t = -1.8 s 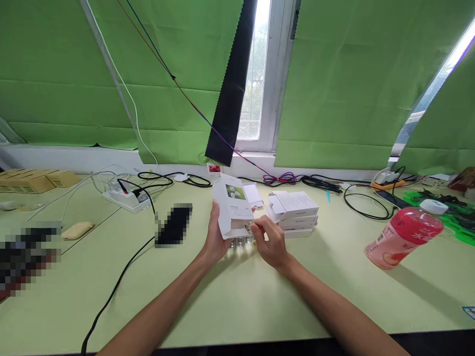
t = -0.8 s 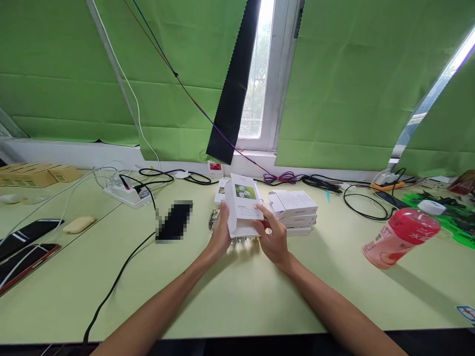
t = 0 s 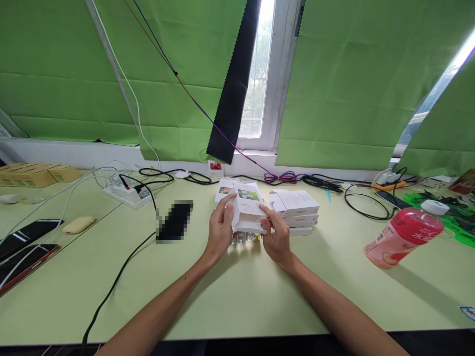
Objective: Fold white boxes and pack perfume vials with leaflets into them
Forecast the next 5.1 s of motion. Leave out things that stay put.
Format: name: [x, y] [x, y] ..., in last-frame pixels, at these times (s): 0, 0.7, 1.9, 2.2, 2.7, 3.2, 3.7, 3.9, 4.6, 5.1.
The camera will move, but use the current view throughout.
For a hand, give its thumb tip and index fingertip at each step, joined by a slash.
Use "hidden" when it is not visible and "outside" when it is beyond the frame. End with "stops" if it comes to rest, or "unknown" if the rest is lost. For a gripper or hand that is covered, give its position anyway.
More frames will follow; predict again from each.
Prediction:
white perfume box with green flower picture: [249, 211] [254, 211] [252, 214] [252, 213] [254, 209] [258, 196] [259, 192] stops
left hand: [234, 203]/[239, 196] [245, 217]/[247, 205] [248, 216]/[241, 205] [244, 215]/[240, 205] [243, 212]/[239, 199] [241, 219]/[242, 214] [249, 223]/[253, 217] stops
right hand: [265, 218]/[258, 206] [275, 214]/[264, 206] [269, 213]/[259, 202] [268, 213]/[259, 201] [270, 212]/[263, 200] [265, 216]/[267, 199] [257, 223]/[262, 204] stops

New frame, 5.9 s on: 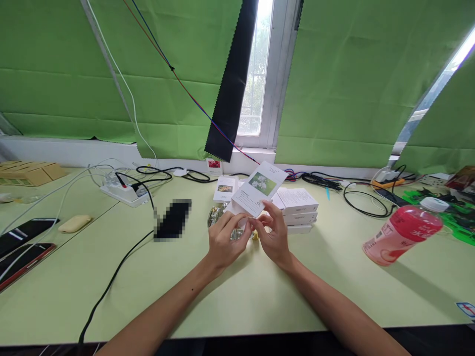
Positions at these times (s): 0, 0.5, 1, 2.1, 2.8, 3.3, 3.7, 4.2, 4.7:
left hand: [247, 221]/[250, 217] [238, 221]/[241, 217] [232, 215]/[232, 209] [237, 216]/[236, 209] [238, 214]/[235, 210] [239, 212]/[234, 200] [240, 213]/[239, 195] stops
right hand: [252, 220]/[261, 203] [256, 219]/[266, 202] [260, 214]/[270, 196] [263, 217]/[266, 201] [262, 218]/[264, 200] [256, 224]/[265, 201] [252, 225]/[264, 202] [252, 222]/[263, 202] [253, 222]/[264, 202]

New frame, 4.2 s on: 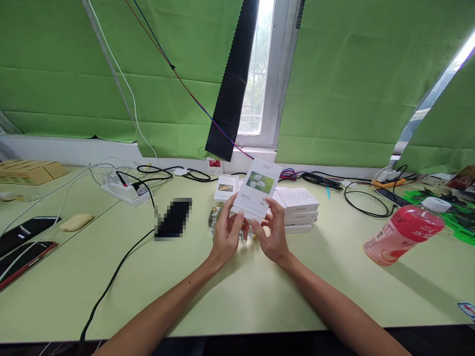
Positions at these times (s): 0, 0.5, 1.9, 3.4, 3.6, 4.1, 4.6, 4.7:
left hand: [244, 213]/[241, 194] [244, 213]/[240, 195] [247, 213]/[239, 200] [242, 211]/[239, 203] stops

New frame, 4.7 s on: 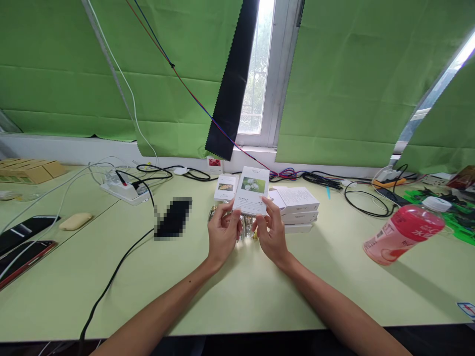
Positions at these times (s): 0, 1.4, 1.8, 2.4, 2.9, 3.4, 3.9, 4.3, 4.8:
white perfume box with green flower picture: [252, 191] [248, 192] [247, 193] [252, 193] [255, 196] [247, 208] [244, 221] [238, 225] [238, 239]
left hand: [240, 209]/[237, 206] [243, 208]/[233, 205] [247, 210]/[234, 198] [252, 214]/[238, 196] [247, 216]/[239, 199] [238, 204]/[237, 188] [239, 206]/[245, 187] [233, 219]/[242, 193] [226, 217]/[247, 215]
right hand: [257, 216]/[260, 199] [258, 217]/[256, 200] [261, 215]/[256, 198] [268, 212]/[271, 191] [265, 213]/[265, 197] [244, 234]/[258, 209] [238, 249]/[257, 204] [238, 250]/[251, 205] [252, 228]/[250, 226]

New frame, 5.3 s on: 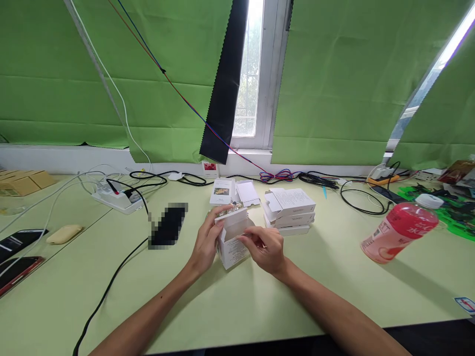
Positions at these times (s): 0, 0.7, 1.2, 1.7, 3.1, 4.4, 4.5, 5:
white perfume box with green flower picture: [234, 240] [234, 248] [235, 249] [235, 250] [235, 247] [235, 251] stops
left hand: [222, 218]/[231, 208] [225, 231]/[238, 227] [222, 239]/[239, 230] [219, 240]/[224, 231] [227, 231]/[232, 222] [218, 243]/[230, 235] [209, 239]/[223, 230] [201, 212]/[213, 216]
right hand: [240, 236]/[243, 239] [246, 234]/[243, 240] [249, 230]/[252, 227] [258, 227]/[255, 225] [259, 230]/[256, 234] [263, 225]/[255, 224] [263, 224]/[255, 222] [260, 222]/[252, 221]

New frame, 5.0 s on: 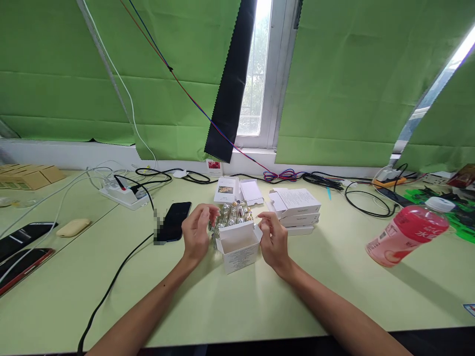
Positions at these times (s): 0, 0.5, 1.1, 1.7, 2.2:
left hand: [208, 209]/[219, 213] [228, 228]/[234, 228] [222, 226]/[228, 231] [222, 225]/[227, 230] [212, 223]/[227, 225]
right hand: [265, 221]/[257, 220] [259, 219]/[253, 216] [262, 225]/[260, 230] [260, 226]/[258, 226] [259, 223]/[256, 225]

